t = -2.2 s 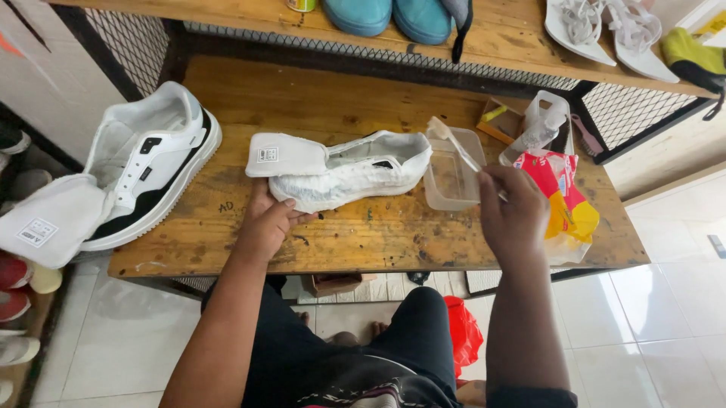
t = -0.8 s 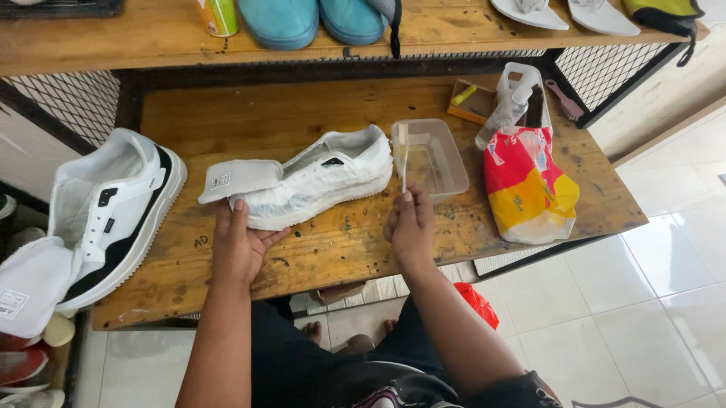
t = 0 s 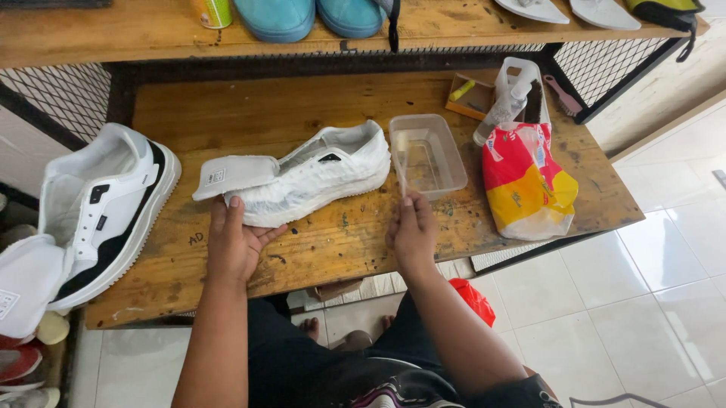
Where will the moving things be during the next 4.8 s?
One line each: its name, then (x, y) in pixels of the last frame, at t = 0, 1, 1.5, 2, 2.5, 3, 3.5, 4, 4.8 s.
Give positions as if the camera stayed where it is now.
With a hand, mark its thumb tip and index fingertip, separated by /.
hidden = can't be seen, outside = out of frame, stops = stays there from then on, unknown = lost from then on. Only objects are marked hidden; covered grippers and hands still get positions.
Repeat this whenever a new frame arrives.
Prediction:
clear toothbrush: (403, 178) (400, 184) (390, 189) (392, 193) (388, 197) (390, 202) (432, 202) (460, 179) (408, 165)
right hand: (411, 201)/(398, 199) (403, 206)/(391, 197) (396, 208)/(382, 202) (396, 214)/(379, 207) (391, 215)/(373, 208) (392, 221)/(378, 209) (432, 233)/(422, 218) (478, 193)/(469, 184) (435, 179)/(425, 171)

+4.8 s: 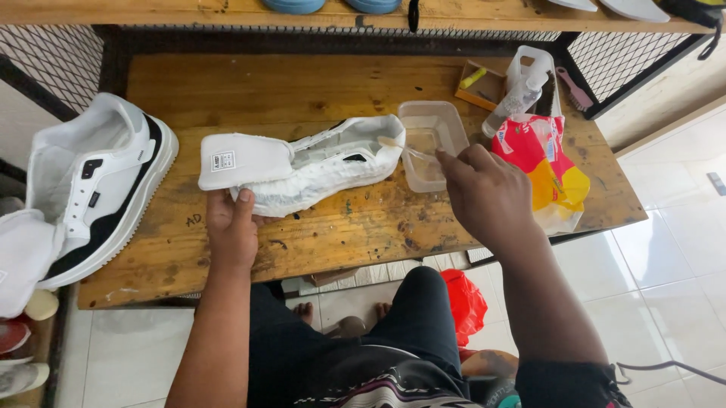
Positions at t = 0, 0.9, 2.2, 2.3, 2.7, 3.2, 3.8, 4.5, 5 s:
left hand: (242, 189)/(229, 163) (237, 190)/(228, 168) (239, 190)/(228, 166) (243, 190)/(230, 164) (245, 193)/(228, 164) (243, 194)/(229, 166) (252, 199)/(227, 167) stops
right hand: (451, 170)/(440, 161) (450, 162)/(441, 156) (441, 148)/(439, 148) (440, 147)/(436, 152) (449, 135)/(438, 138) (450, 144)/(448, 150) (442, 146)/(439, 151) (441, 154)/(434, 153) (449, 150)/(448, 153)

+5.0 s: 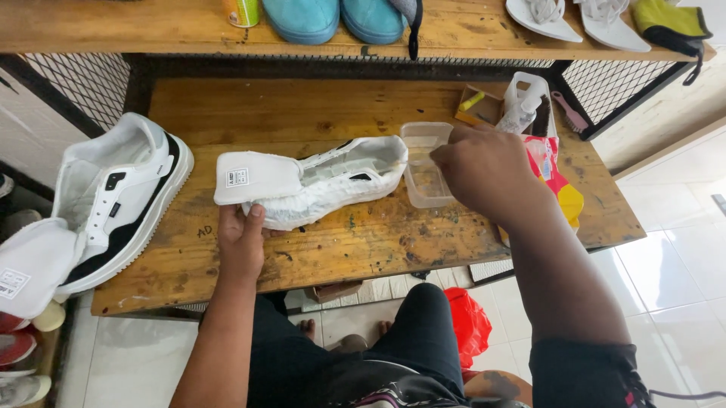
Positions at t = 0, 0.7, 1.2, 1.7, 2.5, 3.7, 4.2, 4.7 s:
clear toothbrush: (428, 162) (419, 157) (435, 142) (461, 178) (429, 166) (425, 159) (452, 185) (425, 226)
left hand: (259, 206)/(240, 177) (261, 207)/(237, 178) (261, 207)/(240, 176) (260, 209)/(237, 178) (259, 208)/(237, 178) (260, 207)/(237, 175) (234, 202)/(232, 188) (238, 203)/(243, 202)
right hand: (445, 164)/(445, 167) (438, 155)/(439, 162) (461, 149)/(453, 148) (480, 180)/(480, 181) (451, 168)/(442, 165) (448, 164)/(440, 163) (475, 203)/(471, 192) (443, 239)/(439, 229)

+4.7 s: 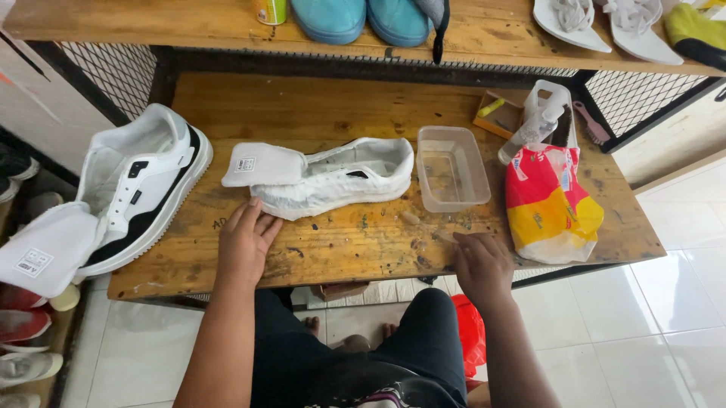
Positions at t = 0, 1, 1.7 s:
left hand: (256, 199)/(261, 198) (259, 237)/(247, 225) (286, 249)/(282, 236)
right hand: (458, 246)/(454, 236) (568, 186)/(570, 184) (554, 187)/(552, 187)

